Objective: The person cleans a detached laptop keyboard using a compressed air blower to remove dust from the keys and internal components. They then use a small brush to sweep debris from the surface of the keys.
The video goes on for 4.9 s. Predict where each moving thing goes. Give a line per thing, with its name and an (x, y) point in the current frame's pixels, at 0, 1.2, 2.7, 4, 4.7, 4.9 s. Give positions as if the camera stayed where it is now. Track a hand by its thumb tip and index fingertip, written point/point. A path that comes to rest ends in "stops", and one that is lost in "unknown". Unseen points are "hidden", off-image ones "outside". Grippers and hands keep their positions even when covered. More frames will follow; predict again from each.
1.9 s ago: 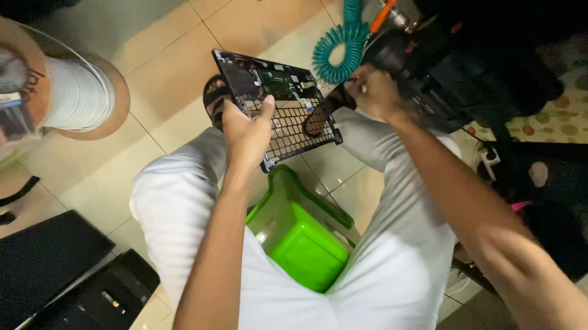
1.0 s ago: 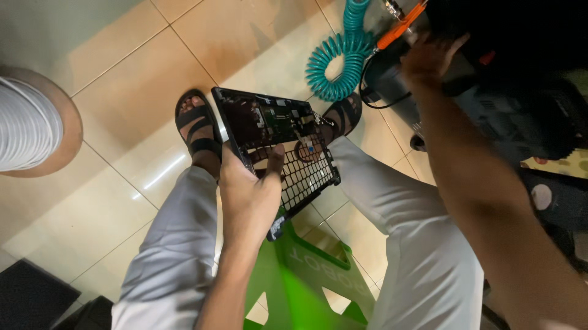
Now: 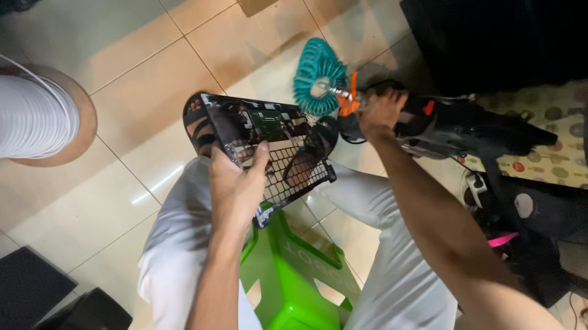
laptop keyboard frame: (271, 151) (270, 155) (209, 200) outside outside outside
orange air blow gun with teal coiled hose: (350, 99) (350, 99) (370, 197) outside outside outside
left hand: (263, 150)/(240, 144) (262, 149)/(242, 148) (178, 235)/(153, 220) outside outside outside
right hand: (355, 102)/(372, 103) (351, 127)/(382, 113) (363, 182)/(338, 175) outside outside outside

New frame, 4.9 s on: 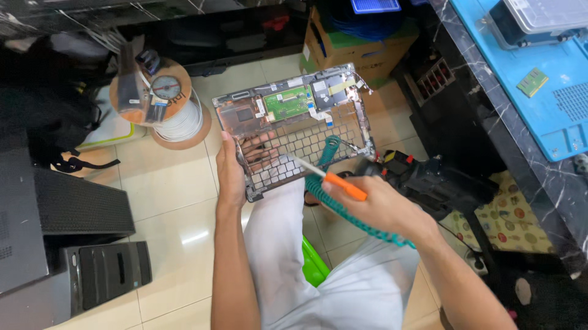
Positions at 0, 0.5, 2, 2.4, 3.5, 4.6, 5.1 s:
laptop keyboard frame: (294, 130) (293, 129) (316, 134) (281, 121) (290, 131) (291, 128) (289, 126)
orange air blow gun with teal coiled hose: (345, 187) (334, 184) (406, 150) (356, 169) (313, 149) (344, 156) (357, 147)
left hand: (229, 133)/(253, 127) (250, 132)/(258, 136) (284, 138)/(289, 140) (243, 130)/(256, 132) (246, 133)/(263, 132) (245, 135)/(264, 132) (251, 134)/(267, 129)
right hand: (328, 200)/(342, 216) (316, 193)/(318, 204) (390, 145)/(397, 149) (344, 172)/(341, 184) (296, 157)/(320, 183) (322, 159)/(341, 187) (336, 149)/(352, 181)

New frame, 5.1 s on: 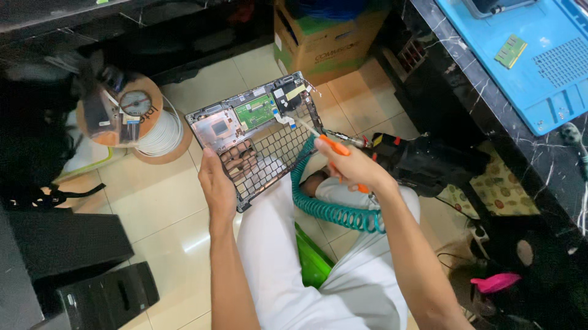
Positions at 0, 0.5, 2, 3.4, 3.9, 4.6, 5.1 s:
laptop keyboard frame: (259, 136) (256, 136) (242, 130) (240, 132) (246, 130) (259, 134) (265, 135)
orange air blow gun with teal coiled hose: (334, 146) (339, 134) (345, 146) (325, 193) (345, 140) (349, 113) (355, 108)
left hand: (219, 152)/(238, 141) (206, 153)/(225, 143) (197, 153)/(208, 140) (191, 156)/(210, 145) (192, 155)/(215, 144) (205, 155)/(228, 149) (211, 153)/(233, 145)
right hand: (314, 150)/(335, 181) (320, 135)/(336, 163) (335, 152)/(354, 176) (303, 207)/(339, 222) (322, 147)/(344, 177) (327, 114)/(341, 144) (334, 107)/(347, 141)

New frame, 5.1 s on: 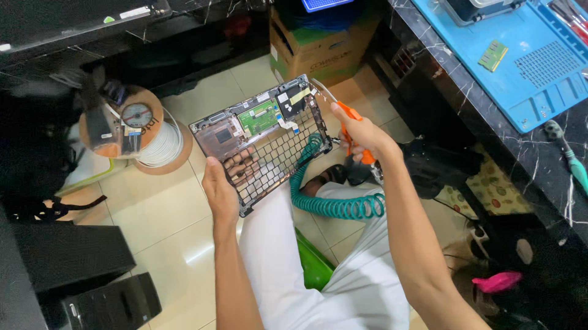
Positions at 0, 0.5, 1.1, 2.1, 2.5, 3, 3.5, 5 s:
laptop keyboard frame: (264, 140) (266, 141) (257, 140) (250, 140) (251, 140) (255, 140) (255, 141) (246, 141)
orange air blow gun with teal coiled hose: (349, 112) (299, 156) (344, 139) (335, 159) (353, 146) (315, 196) (325, 172) (348, 139)
left hand: (212, 159)/(233, 151) (218, 158)/(239, 154) (206, 159)/(227, 155) (199, 160)/(219, 151) (192, 161)/(211, 153) (202, 159)/(224, 151) (202, 160)/(226, 152) (195, 162)/(215, 150)
right hand: (329, 111)/(343, 144) (276, 162)/(303, 189) (327, 144)/(346, 171) (320, 172)/(347, 193) (338, 152)/(363, 180) (301, 213)/(332, 221) (311, 190)/(340, 202) (336, 148)/(363, 161)

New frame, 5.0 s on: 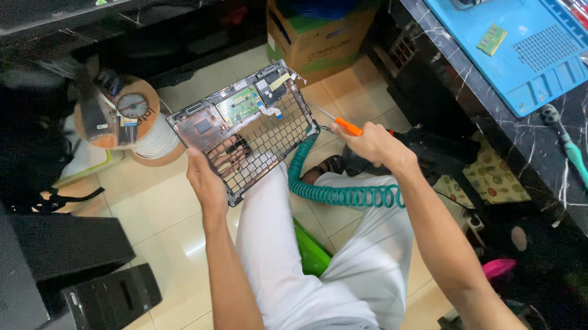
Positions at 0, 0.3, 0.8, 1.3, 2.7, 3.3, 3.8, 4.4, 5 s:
laptop keyboard frame: (245, 128) (247, 128) (250, 128) (253, 128) (260, 127) (268, 127) (278, 121) (287, 125) (294, 125)
orange air blow gun with teal coiled hose: (347, 126) (351, 133) (325, 144) (343, 123) (342, 142) (345, 117) (342, 125) (339, 131) (339, 131)
left hand: (194, 149)/(213, 138) (193, 149)/(213, 140) (196, 147)/(219, 140) (191, 147)/(214, 139) (208, 144)/(231, 137) (233, 138)/(248, 137) (244, 135)/(263, 137) (248, 137)/(270, 140) (255, 133)/(268, 137)
right hand: (335, 135)/(362, 149) (337, 143)/(366, 156) (309, 159)/(333, 178) (326, 129)/(348, 153) (324, 143)/(320, 152) (331, 111)/(339, 118) (331, 120)/(344, 119) (355, 134)/(378, 133) (370, 127)/(374, 133)

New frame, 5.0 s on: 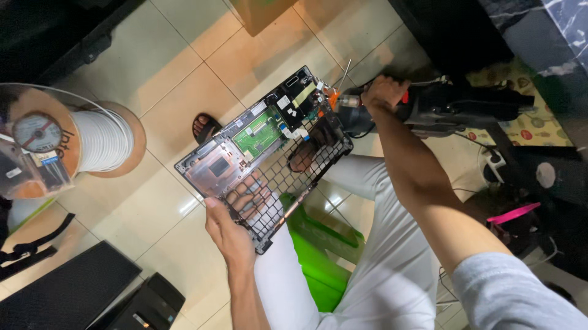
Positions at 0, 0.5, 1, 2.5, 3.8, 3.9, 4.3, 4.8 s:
laptop keyboard frame: (266, 156) (276, 166) (310, 208) outside outside outside outside (363, 196)
left hand: (210, 199)/(233, 183) (219, 200)/(247, 186) (203, 286)/(242, 242) outside outside outside unknown
right hand: (372, 86)/(378, 91) (357, 82)/(359, 92) (423, 134)/(373, 151) outside outside outside outside outside/(568, 81)

